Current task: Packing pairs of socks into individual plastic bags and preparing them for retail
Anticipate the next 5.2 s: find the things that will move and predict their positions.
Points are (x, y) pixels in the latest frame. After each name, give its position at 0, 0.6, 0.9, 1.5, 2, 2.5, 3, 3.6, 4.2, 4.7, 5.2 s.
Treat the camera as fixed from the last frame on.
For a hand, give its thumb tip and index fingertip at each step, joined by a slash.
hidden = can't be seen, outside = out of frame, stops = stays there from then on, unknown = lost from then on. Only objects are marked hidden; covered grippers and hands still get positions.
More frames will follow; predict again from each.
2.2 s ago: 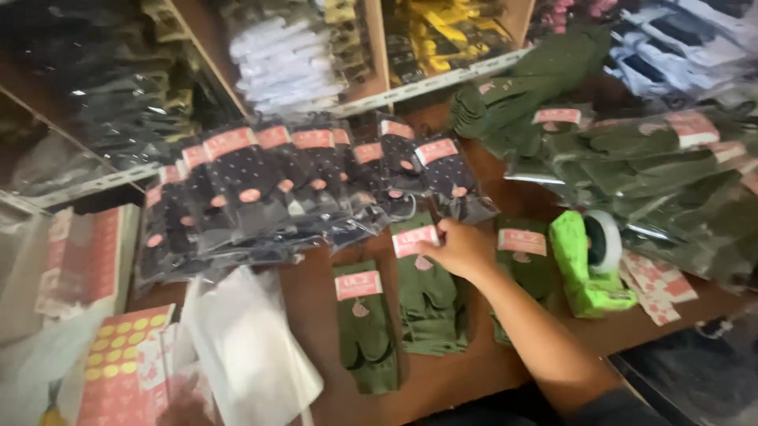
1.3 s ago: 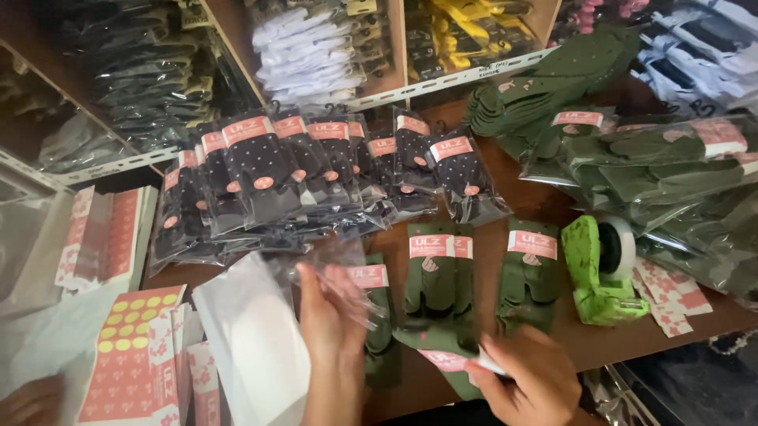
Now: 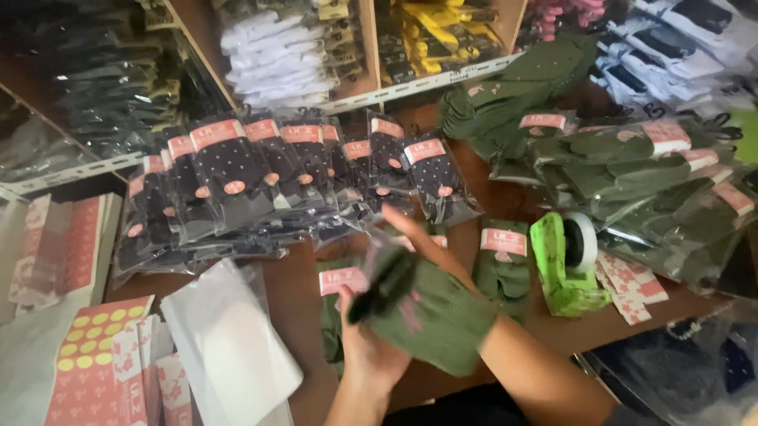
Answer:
green socks with pink label: (424, 311) (439, 332) (447, 352) (437, 360) (428, 327) (441, 304) (457, 310) (488, 328) (506, 339) (627, 144) (612, 143)
green socks with pink label: (407, 254) (407, 254) (407, 254) (407, 254) (407, 254) (407, 254) (407, 254) (407, 254) (407, 254) (407, 254) (397, 272)
clear plastic bag: (385, 278) (414, 303) (432, 340) (428, 349) (428, 325) (441, 304) (459, 310) (488, 328) (506, 339) (627, 144) (612, 143)
left hand: (349, 281)/(392, 253) (403, 288)/(380, 258) (395, 302)/(393, 290) (375, 286)/(377, 291) (321, 279)/(299, 246) (410, 274)/(398, 257) (409, 287)/(432, 277) (446, 303)/(419, 308) (487, 325)/(480, 291) unknown
right hand: (391, 257)/(389, 210) (401, 275)/(399, 240) (414, 288)/(414, 281) (413, 310)/(408, 286) (529, 319)/(526, 329) (441, 241)/(438, 234) (468, 254)/(465, 260) (602, 277)/(590, 283) (513, 331)/(529, 274) (629, 176)/(633, 150) (403, 247)/(434, 250)

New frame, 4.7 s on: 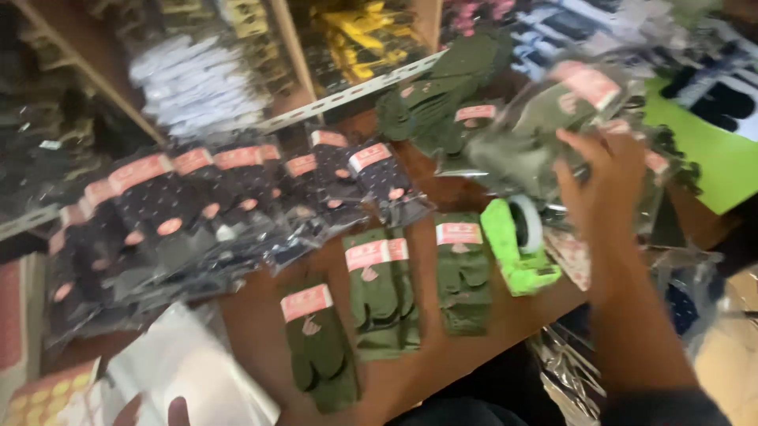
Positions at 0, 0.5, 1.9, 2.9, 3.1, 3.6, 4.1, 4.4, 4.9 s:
green socks with pink label: (373, 286) (368, 294) (432, 337) (378, 299) (368, 345) (422, 340) (436, 354) (432, 359) (370, 306)
clear plastic bag: hidden hidden (326, 288) (367, 289) (378, 324) (425, 332) (436, 357) (430, 365) (369, 312)
right hand: (562, 157)/(561, 132) (367, 259)/(399, 256) (430, 321)/(438, 281) (363, 294)/(362, 220) (414, 367)/(389, 287) (396, 280)/(392, 271) (403, 297)/(401, 292) (395, 316)/(395, 306) (454, 300)/(455, 304)

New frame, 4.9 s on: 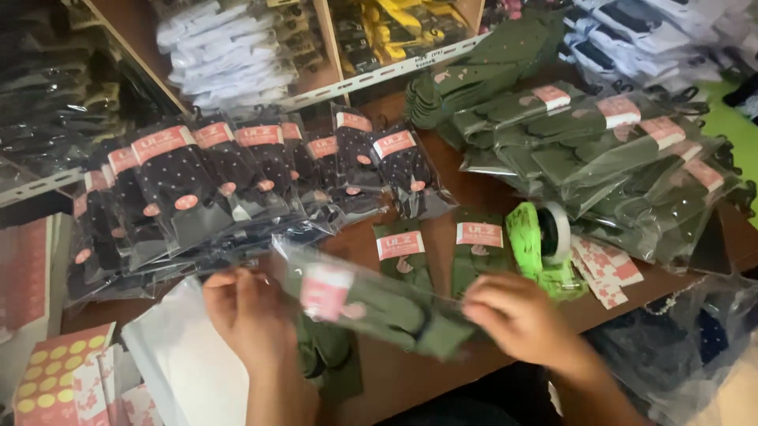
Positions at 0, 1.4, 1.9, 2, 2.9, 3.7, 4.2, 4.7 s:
green socks with pink label: (377, 308) (444, 329) (443, 328) (449, 330) (555, 130) stops
green socks with pink label: (404, 260) (404, 260) (404, 260) (404, 260) (404, 260) (406, 295) (411, 301) (475, 320)
clear plastic bag: (377, 308) (445, 326) (443, 328) (449, 330) (555, 130) stops
clear plastic bag: hidden hidden hidden hidden (206, 357) (206, 357) (202, 358) (178, 359)
left hand: (248, 273)/(237, 282) (422, 309)/(399, 307) (427, 301)/(412, 272) (436, 305)/(421, 275) (194, 384)/(170, 393) (160, 383)/(165, 385) (147, 379)/(149, 390) (172, 358)/(161, 355)
right hand: (465, 308)/(466, 312) (593, 261)/(591, 258) (557, 321)/(552, 324) (531, 326)/(518, 311) (503, 233)/(483, 199) (411, 258)/(431, 254) (429, 275)/(437, 259) (496, 310)/(512, 287)

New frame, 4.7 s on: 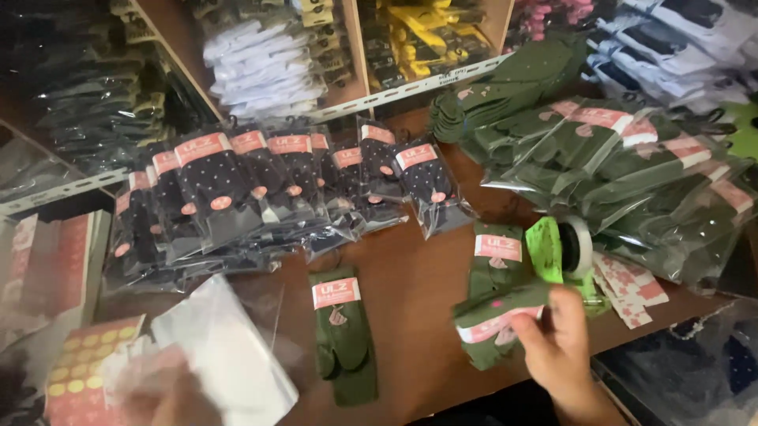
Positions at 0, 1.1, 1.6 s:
green socks with pink label: (497, 323) (491, 381) (461, 368)
clear plastic bag: (207, 349) (361, 295) (376, 286)
left hand: (201, 348)/(191, 345) (328, 281)/(341, 288) (402, 307)/(394, 286)
right hand: (516, 319)/(532, 297) (470, 341)/(481, 314) (497, 316)/(477, 301)

